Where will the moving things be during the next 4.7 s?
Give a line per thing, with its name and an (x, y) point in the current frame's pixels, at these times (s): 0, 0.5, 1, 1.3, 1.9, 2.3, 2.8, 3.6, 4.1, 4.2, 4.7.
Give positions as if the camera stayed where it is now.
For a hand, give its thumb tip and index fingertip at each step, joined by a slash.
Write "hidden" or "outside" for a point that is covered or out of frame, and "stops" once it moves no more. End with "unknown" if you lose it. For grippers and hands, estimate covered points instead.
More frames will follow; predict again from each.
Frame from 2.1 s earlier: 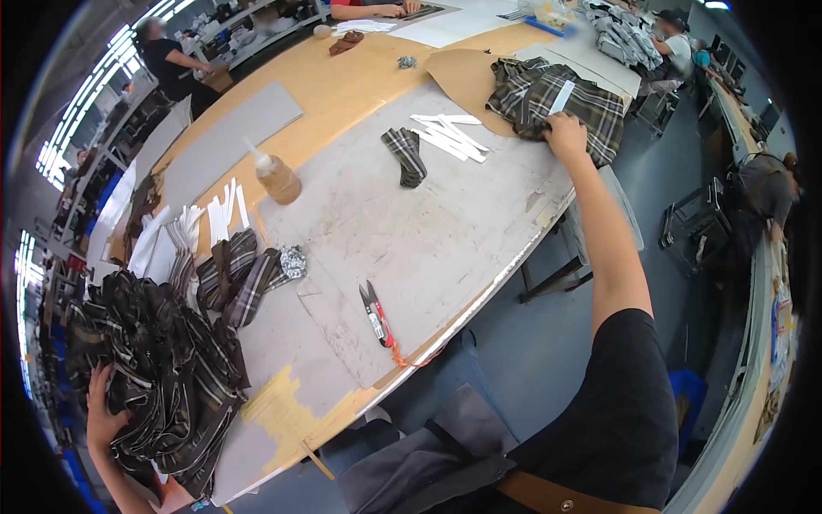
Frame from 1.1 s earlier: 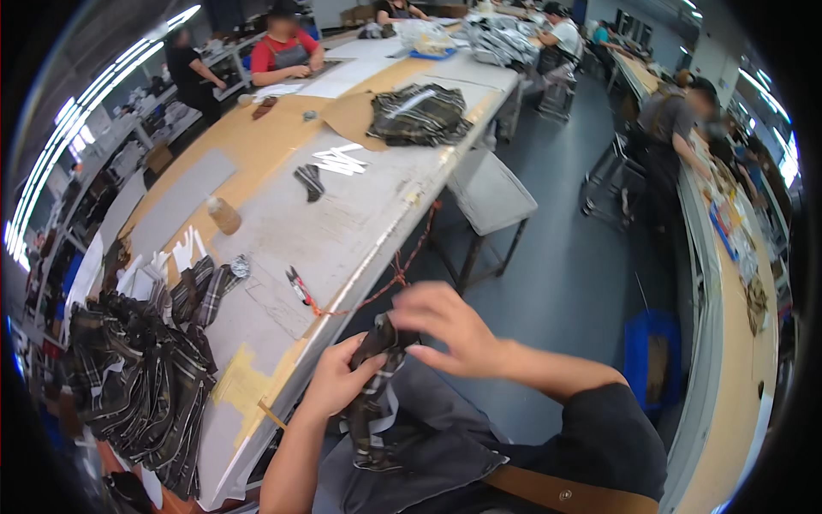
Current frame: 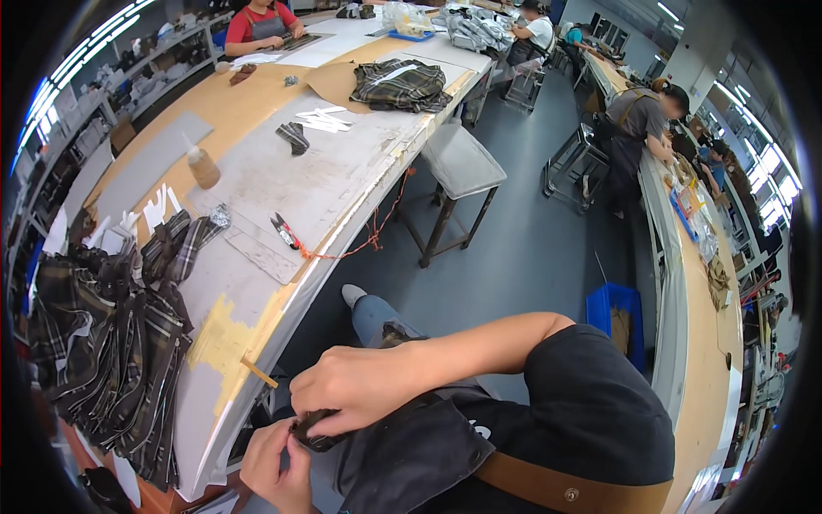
dark plaid fabric piece with zipper: (316, 429) (325, 387) (310, 393) (313, 391) (309, 399) (297, 390) (303, 386) (288, 382) (298, 381) (298, 385) (291, 384)
left hand: (292, 437)/(287, 427) (301, 421)/(284, 411) (309, 397)/(296, 405) (326, 399)/(325, 399) (341, 421)/(335, 397) (319, 400)/(320, 384) (302, 392)/(309, 382) (274, 384)/(281, 373) (281, 368)/(283, 367) (281, 376)/(273, 378) (286, 385)/(287, 384)
right hand: (324, 434)/(318, 416) (326, 375)/(318, 362) (332, 385)/(320, 380) (335, 380)/(311, 377) (350, 373)/(324, 386) (327, 380)/(304, 381) (314, 372)/(318, 373) (293, 383)/(292, 372) (292, 381)/(294, 377) (287, 375)/(288, 369) (283, 375)/(284, 368)

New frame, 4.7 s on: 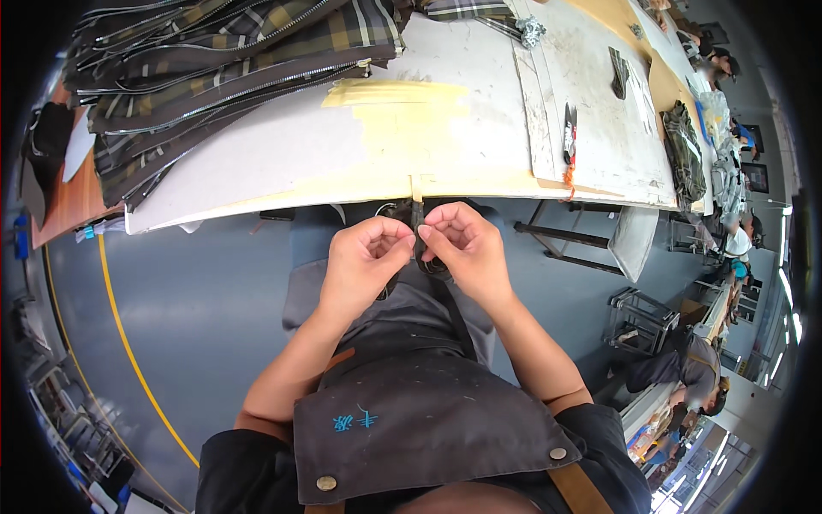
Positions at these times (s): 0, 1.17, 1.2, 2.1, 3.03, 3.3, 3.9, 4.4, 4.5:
red thread snips with orange cord: (569, 134) (569, 134) (569, 134) (569, 134) (569, 134) (569, 134) (512, 211) (446, 257) (447, 257)
left hand: (410, 241)/(409, 239) (410, 234)/(408, 230) (411, 231)/(409, 226) (412, 224)/(406, 220) (411, 221)/(408, 220) (412, 218)/(410, 217) stops
right hand: (421, 230)/(427, 224) (423, 226)/(428, 218) (423, 226)/(428, 219) (424, 225)/(429, 217) (425, 214)/(430, 205) (426, 214)/(428, 208) (512, 219)/(501, 191) (463, 242)/(429, 267) (461, 243)/(430, 268)

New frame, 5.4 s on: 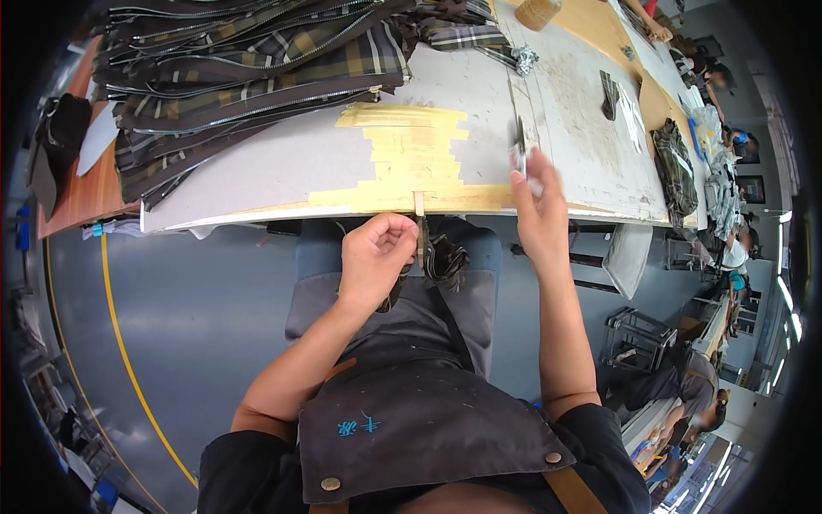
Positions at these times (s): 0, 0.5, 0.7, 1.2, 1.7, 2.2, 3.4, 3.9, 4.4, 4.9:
dark plaid fabric piece with zipper: (433, 257) (415, 257) (394, 277) (391, 272) (390, 279) (390, 280) (407, 266) (401, 274) (458, 327) (468, 323)
red thread snips with orange cord: (521, 152) (542, 144) stops
left hand: (411, 232)/(414, 232) (402, 234)/(403, 231) (392, 235)/(393, 217) (391, 226)/(403, 216) (390, 219)/(403, 215) (386, 216)/(400, 204) (407, 226)/(420, 229) (402, 233)/(408, 228) (427, 327)/(423, 314) (412, 302)/(403, 305)
right hand: (508, 174)/(507, 166) (421, 228)/(428, 225) (413, 227)/(420, 223) (413, 221)/(422, 224) (407, 233)/(420, 226) (411, 214)/(415, 219) (421, 213)/(418, 225) (405, 238)/(414, 229) (492, 344)/(497, 333) (528, 351)/(544, 343)

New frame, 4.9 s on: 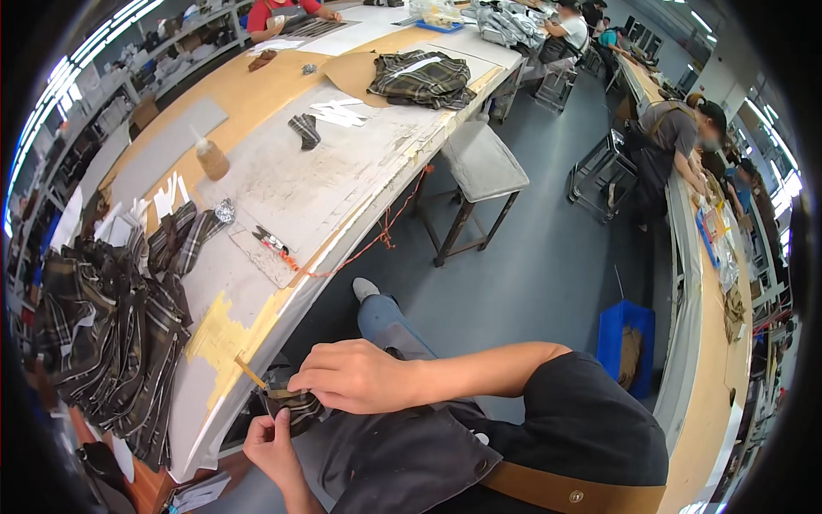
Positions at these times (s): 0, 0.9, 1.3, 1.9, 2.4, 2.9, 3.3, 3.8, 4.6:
dark plaid fabric piece with zipper: (293, 403) (268, 414) (263, 437) (262, 410) (264, 416) (274, 412) (285, 411) (288, 422) (339, 382)
left hand: (284, 414)/(281, 420) (249, 434)/(256, 416) (245, 433)/(250, 414) (249, 413)/(255, 395) (260, 410)/(270, 409) (262, 409)/(267, 423) (268, 417)/(274, 402) (271, 432)/(273, 403) (355, 416)/(336, 393)
right hand: (317, 392)/(299, 384) (310, 391)/(285, 401) (258, 420)/(235, 417) (264, 404)/(240, 396) (258, 411)/(239, 396) (278, 403)/(254, 388) (304, 402)/(275, 388) (303, 414)/(273, 406) (334, 362)/(327, 346)

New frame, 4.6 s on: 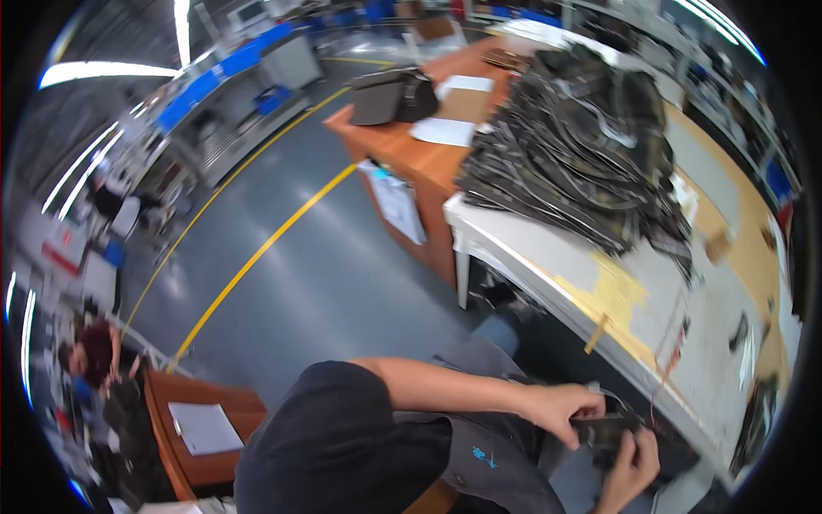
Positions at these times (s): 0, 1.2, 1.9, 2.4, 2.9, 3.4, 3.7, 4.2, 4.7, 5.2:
dark plaid fabric piece with zipper: (604, 432) (567, 400) (534, 389) (537, 388) (535, 388) (550, 384) (553, 374) (553, 372) (553, 374) (559, 370)
left hand: (566, 443)/(584, 423) (548, 416)/(543, 415) (514, 372)/(525, 369) (518, 378)/(531, 375) (516, 379)/(528, 378) (534, 395)/(543, 394) (546, 384)/(554, 382) (544, 384)/(552, 386) (548, 381)/(555, 384) (556, 364)/(559, 369)
right hand: (631, 432)/(638, 422) (585, 394)/(583, 381) (555, 385)/(558, 377) (556, 390)/(555, 385) (554, 386)/(553, 383) (565, 399)/(569, 390) (568, 393)/(572, 382) (570, 392)/(570, 381) (565, 390)/(571, 377) (576, 376)/(576, 375)

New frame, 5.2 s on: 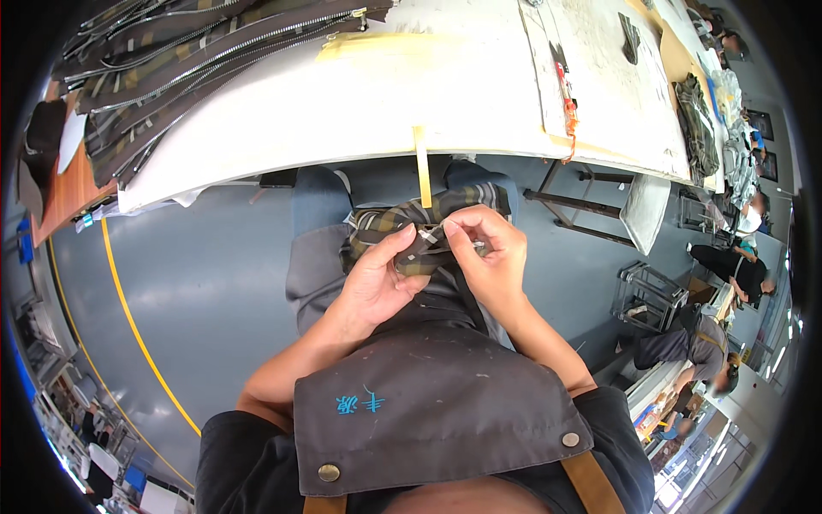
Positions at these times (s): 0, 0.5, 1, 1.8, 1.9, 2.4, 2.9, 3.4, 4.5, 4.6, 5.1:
dark plaid fabric piece with zipper: (419, 234) (420, 219) (418, 204) (428, 234) (428, 235) (427, 254) (440, 255) (440, 258) (443, 256) (443, 253) (442, 246)
left hand: (409, 228)/(418, 229) (405, 209)/(408, 215) (403, 173)/(407, 181) (405, 165)/(406, 180) (407, 163)/(403, 181) (401, 198)/(398, 190) (414, 203)/(409, 196) (412, 199)/(410, 199) (418, 196)/(417, 192) (414, 194)/(414, 192) (410, 183)/(409, 185)
right hand: (450, 227)/(449, 225) (444, 205)/(443, 208) (440, 202)/(443, 192) (432, 223)/(449, 219) (430, 221)/(447, 219) (424, 215)/(431, 207) (433, 203)/(427, 197) (433, 203)/(430, 203) (430, 191)/(435, 180) (431, 187)/(433, 179) (428, 185)/(426, 177)

